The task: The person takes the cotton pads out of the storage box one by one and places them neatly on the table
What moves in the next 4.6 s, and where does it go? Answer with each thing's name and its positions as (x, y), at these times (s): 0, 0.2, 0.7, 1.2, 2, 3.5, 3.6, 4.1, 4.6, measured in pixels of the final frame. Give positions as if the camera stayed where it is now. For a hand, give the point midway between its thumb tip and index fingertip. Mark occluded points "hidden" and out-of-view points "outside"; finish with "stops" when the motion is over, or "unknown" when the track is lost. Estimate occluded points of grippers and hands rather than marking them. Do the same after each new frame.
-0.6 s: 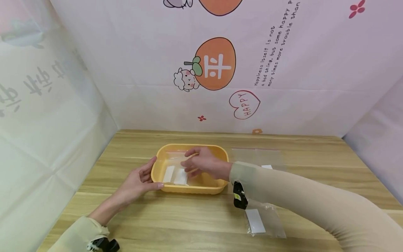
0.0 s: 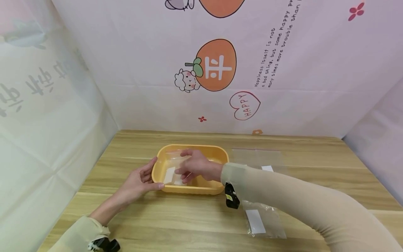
clear zip bag with white cotton pad: (177, 167) (178, 167) (182, 164) (188, 160) (223, 165) (291, 213) stops
right hand: (181, 163) (182, 165) (185, 162) (194, 155) (230, 161) (299, 207) stops

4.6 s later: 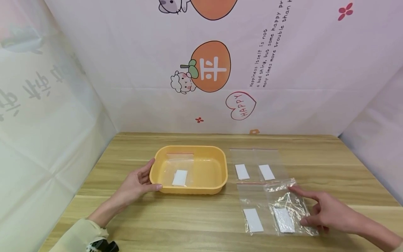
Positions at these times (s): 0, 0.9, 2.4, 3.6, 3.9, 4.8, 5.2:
right hand: (297, 203) (296, 210) (218, 166) (192, 166) (192, 166) (181, 165) (183, 162)

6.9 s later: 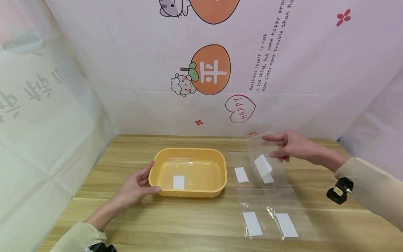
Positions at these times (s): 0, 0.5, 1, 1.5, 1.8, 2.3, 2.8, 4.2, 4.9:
clear zip bag with white cotton pad: (264, 154) (287, 163) (296, 168) (295, 169) (295, 169) (295, 170) (291, 169) stops
right hand: (269, 147) (292, 155) (298, 161) (299, 163) (299, 162) (299, 165) (287, 153) (192, 174) (189, 171)

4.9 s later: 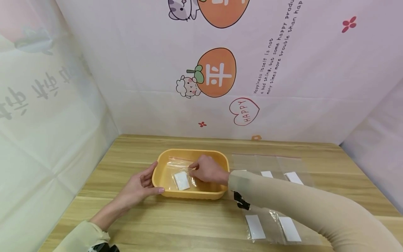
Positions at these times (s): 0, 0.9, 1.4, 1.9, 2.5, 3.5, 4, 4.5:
clear zip bag with white cotton pad: (182, 174) (188, 168) (202, 160) (229, 160) (291, 187) (327, 214) (328, 216) (324, 216)
right hand: (192, 172) (189, 166) (203, 154) (233, 155) (293, 178) (331, 204) (333, 208) (330, 210)

